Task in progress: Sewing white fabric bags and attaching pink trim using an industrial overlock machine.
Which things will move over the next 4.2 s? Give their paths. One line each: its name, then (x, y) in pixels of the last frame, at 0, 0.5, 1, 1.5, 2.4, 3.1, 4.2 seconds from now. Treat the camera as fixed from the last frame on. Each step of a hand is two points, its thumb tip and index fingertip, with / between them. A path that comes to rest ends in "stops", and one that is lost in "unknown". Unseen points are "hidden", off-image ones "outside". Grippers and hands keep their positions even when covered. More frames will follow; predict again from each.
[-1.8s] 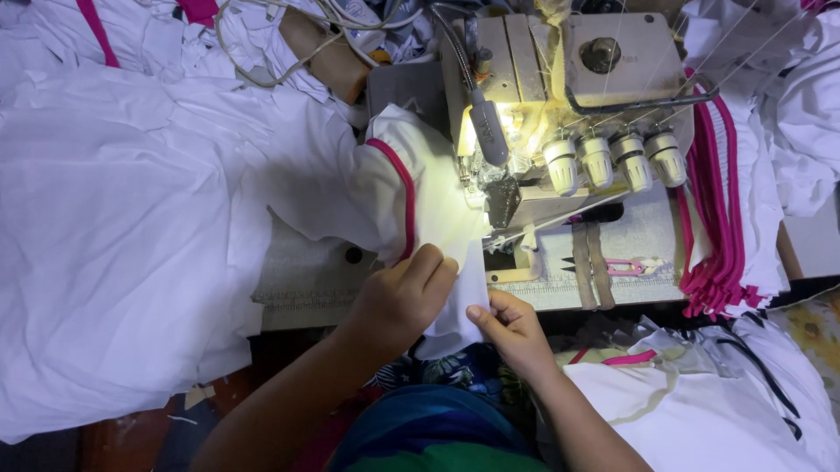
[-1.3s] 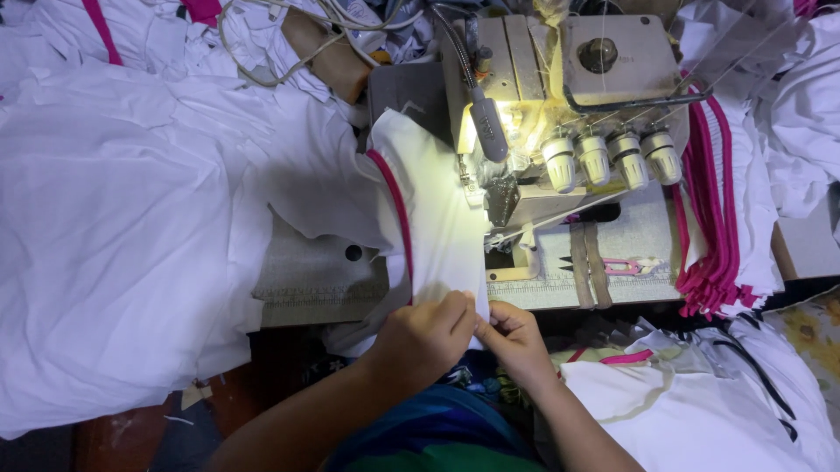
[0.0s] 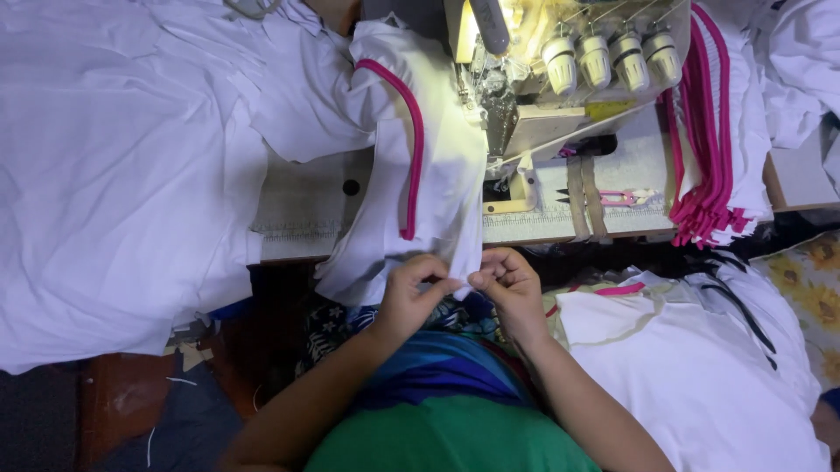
left hand: (463, 280)/(449, 279) (435, 268)/(433, 260) (427, 257)/(421, 259) (416, 260)/(419, 266) (394, 229)/(403, 235) (483, 303)/(481, 305) (433, 198)/(437, 196)
right hand: (470, 274)/(478, 258) (460, 262)/(467, 262) (489, 260)/(479, 243) (503, 233)/(500, 229) (486, 263)/(480, 266) (487, 304)/(477, 300) (464, 263)/(461, 263)

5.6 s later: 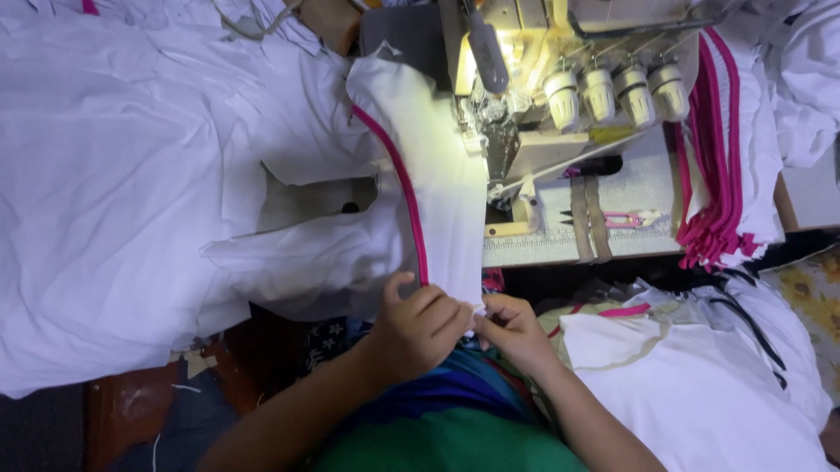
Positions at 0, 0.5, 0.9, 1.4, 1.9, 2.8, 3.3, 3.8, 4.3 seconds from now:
white shirt with pink-trimmed sleeve: (400, 216) (401, 215) (406, 213) (406, 214) (407, 222) (382, 172) (384, 243) (364, 293) (449, 264)
left hand: (466, 309)/(464, 313) (462, 294)/(463, 276) (470, 317)/(469, 322) (478, 326)/(464, 337) (336, 265)/(323, 229) (428, 171)/(448, 145) (445, 303)/(438, 272) (383, 348)/(441, 302) (448, 274)/(456, 270)
right hand: (468, 319)/(467, 322) (466, 319)/(460, 286) (469, 326)/(463, 326) (478, 335)/(460, 315) (480, 346)/(462, 327) (478, 184)/(473, 172) (465, 240)/(450, 212) (455, 302)/(479, 256) (528, 334)/(510, 287)

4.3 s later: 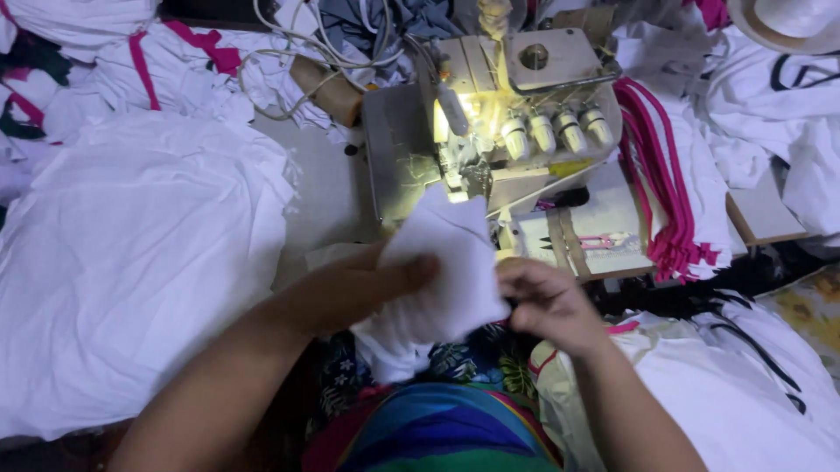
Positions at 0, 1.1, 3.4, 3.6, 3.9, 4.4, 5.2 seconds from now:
white shirt with pink-trimmed sleeve: (440, 269) (365, 285) hidden hidden hidden hidden hidden
plain white shirt body: (138, 262) (138, 262) (138, 262) (138, 262) (138, 262) (144, 263) (179, 254)
left hand: (436, 266)/(445, 270) (309, 269)/(352, 229) unknown
right hand: (512, 327)/(495, 291) (397, 425)/(406, 402) unknown

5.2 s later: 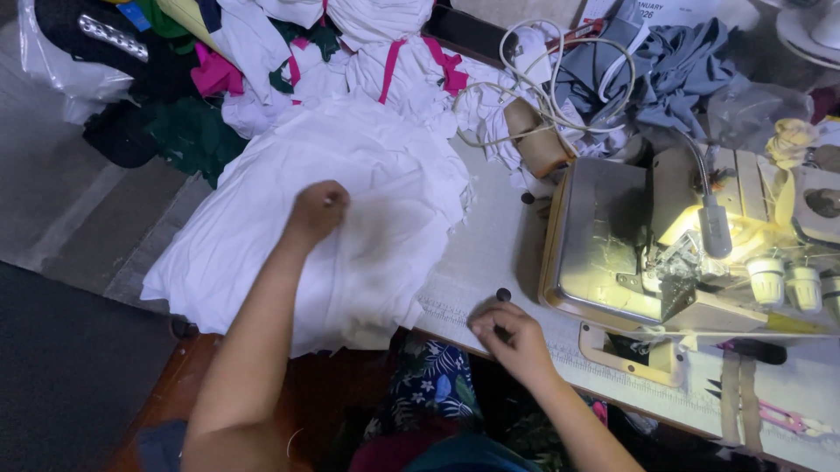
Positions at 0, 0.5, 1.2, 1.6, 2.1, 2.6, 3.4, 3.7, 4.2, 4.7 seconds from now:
plain white shirt body: (348, 229) (340, 305) (632, 446) (471, 357) (522, 302) (551, 285) (538, 305) stops
white sleeve piece with pink trim: hidden hidden outside outside outside outside (720, 461) (704, 439) (614, 324) (600, 323)
left hand: (352, 202)/(357, 204) (416, 328)/(420, 336) (410, 315)/(432, 295) (494, 299)/(438, 263) (604, 322)/(641, 299) (648, 351)/(687, 300) (723, 430)/(723, 427) (688, 463)/(697, 429) (638, 276)/(647, 239) (625, 273)/(627, 246)
right hand: (473, 327)/(474, 327) (382, 270)/(377, 257) outside outside (617, 467)/outside outside outside outside/(718, 439) (596, 364)/(608, 362) (600, 386)/(610, 415)

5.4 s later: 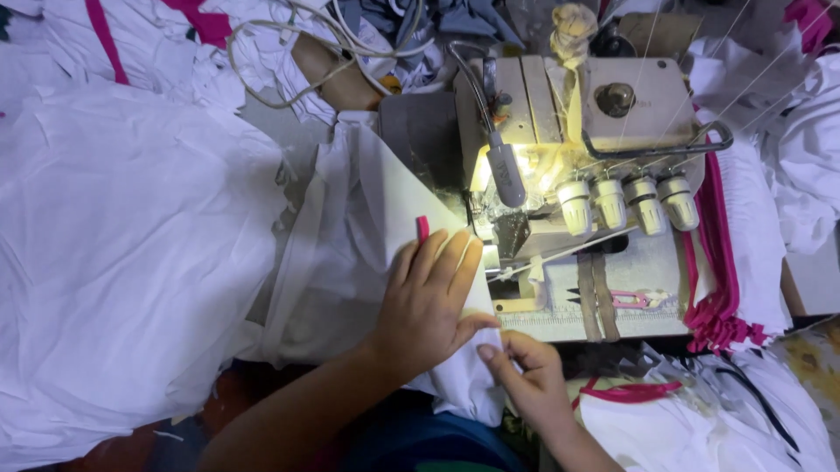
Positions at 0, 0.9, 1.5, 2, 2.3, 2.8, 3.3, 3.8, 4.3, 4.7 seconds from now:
plain white shirt body: (354, 262) (362, 263) (351, 264) (339, 266) (356, 299) (341, 273) (342, 258) (357, 261) (361, 245) (358, 230)
white sleeve piece with pink trim: (449, 302) (458, 297) (453, 282) (446, 275) (447, 270) (404, 269) (428, 277) (456, 294) (455, 252) (451, 244)
left hand: (502, 323)/(476, 244) (505, 304)/(491, 243) (486, 273)/(470, 214) (458, 224)/(457, 192) (420, 168)/(414, 136) (269, 252)/(235, 218) (396, 311)/(419, 297) (472, 388)/(472, 392) (477, 318)/(480, 325) (435, 299)/(439, 284)
right hand: (484, 346)/(503, 371) (490, 341)/(500, 364) (490, 323)/(500, 348) (492, 307)/(487, 321) (485, 356)/(492, 366) (454, 373)/(447, 362) (468, 391)/(459, 345) (468, 389)/(472, 395) (484, 321)/(480, 321) (482, 341)/(491, 355)

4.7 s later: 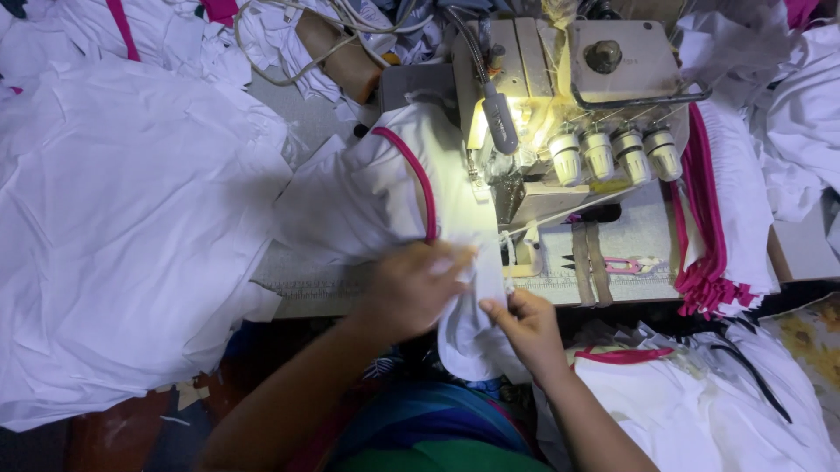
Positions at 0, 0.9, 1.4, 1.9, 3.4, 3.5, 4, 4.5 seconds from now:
plain white shirt body: (361, 203) (374, 178) (368, 178) (380, 183) (361, 275) (359, 269) (370, 270) (376, 270)
white sleeve piece with pink trim: (450, 210) (437, 202) (438, 199) (442, 216) (449, 218) (454, 216) (447, 229) (451, 236)
left hand: (435, 263)/(439, 247) (428, 257)/(437, 250) (451, 237)/(440, 242) (463, 299)/(467, 293) (447, 275)/(453, 275) (449, 273)/(448, 277) (460, 323)/(472, 313) (472, 344)/(468, 350)
right hand: (481, 305)/(490, 319) (461, 373)/(460, 368) (465, 283)/(463, 291) (464, 299)/(466, 307) (452, 336)/(453, 336) (455, 334)/(456, 336) (458, 349)/(462, 353) (467, 351)/(456, 351)

